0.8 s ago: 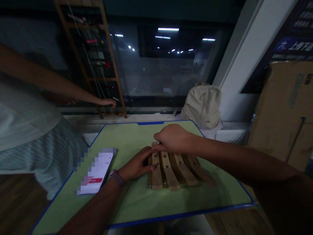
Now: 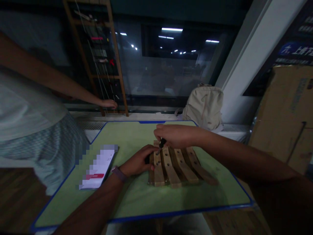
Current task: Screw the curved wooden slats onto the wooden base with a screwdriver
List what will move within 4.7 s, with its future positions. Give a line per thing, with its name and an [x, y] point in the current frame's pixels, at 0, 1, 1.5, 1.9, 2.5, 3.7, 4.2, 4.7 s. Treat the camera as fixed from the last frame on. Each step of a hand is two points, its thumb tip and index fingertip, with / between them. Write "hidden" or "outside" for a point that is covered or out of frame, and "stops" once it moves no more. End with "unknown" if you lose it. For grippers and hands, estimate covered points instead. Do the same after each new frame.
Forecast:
black-handled screwdriver: [162, 142] [157, 146] [154, 138] [155, 137] [158, 137] [159, 135] [160, 138] [162, 139]
right hand: [163, 149]/[158, 144] [158, 143]/[158, 142] [152, 143]/[153, 139] [159, 145]/[155, 146] [154, 140]/[156, 136] [154, 141]/[158, 139] stops

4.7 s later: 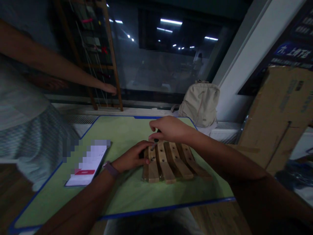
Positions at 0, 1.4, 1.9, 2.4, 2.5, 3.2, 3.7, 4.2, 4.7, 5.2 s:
black-handled screwdriver: [157, 135] [154, 141] [128, 159] [128, 142] [141, 128] [157, 133] [157, 133] [158, 134] [159, 134] [157, 137]
right hand: [149, 138]/[153, 135] [149, 145]/[151, 140] [142, 156]/[133, 153] [128, 149]/[127, 145] [138, 135]/[133, 127] [154, 137]/[152, 131] [156, 136]/[154, 132] [156, 137]/[154, 133] [158, 138]/[155, 134] [156, 140]/[153, 137]

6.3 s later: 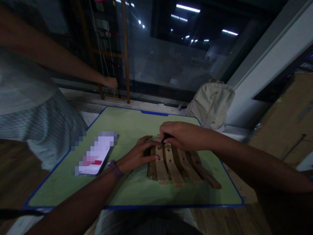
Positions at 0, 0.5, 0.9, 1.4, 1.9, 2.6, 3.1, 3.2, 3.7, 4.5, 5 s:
black-handled screwdriver: [166, 138] [166, 136] [163, 136] [165, 136] [167, 136] [161, 141] [164, 143] [164, 143] [160, 135] [166, 141] [167, 137]
left hand: [158, 158]/[160, 145] [159, 158]/[162, 145] [158, 155]/[160, 145] [158, 151]/[159, 146] [157, 152]/[158, 147] [158, 151]/[160, 146] [157, 152]/[160, 146] [157, 153]/[160, 147] stops
right hand: [166, 141]/[164, 140] [160, 139]/[166, 138] [160, 142]/[162, 140] [159, 139]/[162, 136] [161, 140]/[166, 135] [165, 149]/[160, 146] [165, 150]/[160, 151] [166, 146]/[162, 146] [163, 136]/[160, 137] [164, 137]/[169, 136] [165, 139]/[164, 135]

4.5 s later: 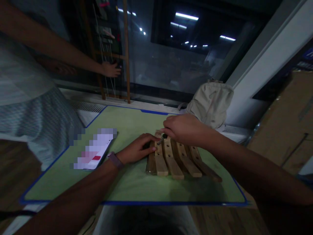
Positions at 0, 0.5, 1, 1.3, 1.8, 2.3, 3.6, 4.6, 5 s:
black-handled screwdriver: [165, 136] [166, 132] [168, 133] [166, 128] [166, 128] [168, 131] [164, 131] [161, 127] [163, 129]
right hand: [163, 132]/[168, 131] [164, 133]/[163, 130] [164, 134]/[169, 129] [160, 132]/[160, 128] [160, 130]/[166, 126] [161, 134]/[165, 130] [163, 134]/[159, 134] [158, 131]/[156, 127] [161, 132]/[159, 129]

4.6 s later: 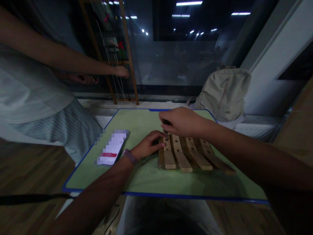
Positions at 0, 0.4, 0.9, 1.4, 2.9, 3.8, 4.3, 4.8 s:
black-handled screwdriver: [167, 123] [169, 125] [170, 129] [168, 128] [170, 127] [165, 132] [171, 128] [172, 128]
right hand: [164, 127]/[163, 124] [167, 128]/[165, 126] [167, 134]/[163, 130] [169, 128]/[158, 123] [172, 127]/[170, 128] [169, 133]/[163, 131] [171, 133]/[164, 129] [167, 128]/[169, 126]

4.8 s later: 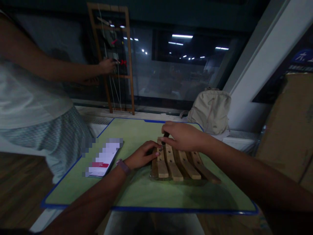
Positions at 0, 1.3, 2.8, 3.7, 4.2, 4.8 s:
right hand: [161, 137]/[163, 135] [157, 138]/[162, 136] [159, 142]/[152, 135] [160, 148]/[157, 143] [159, 143]/[155, 142] [159, 140]/[160, 137]

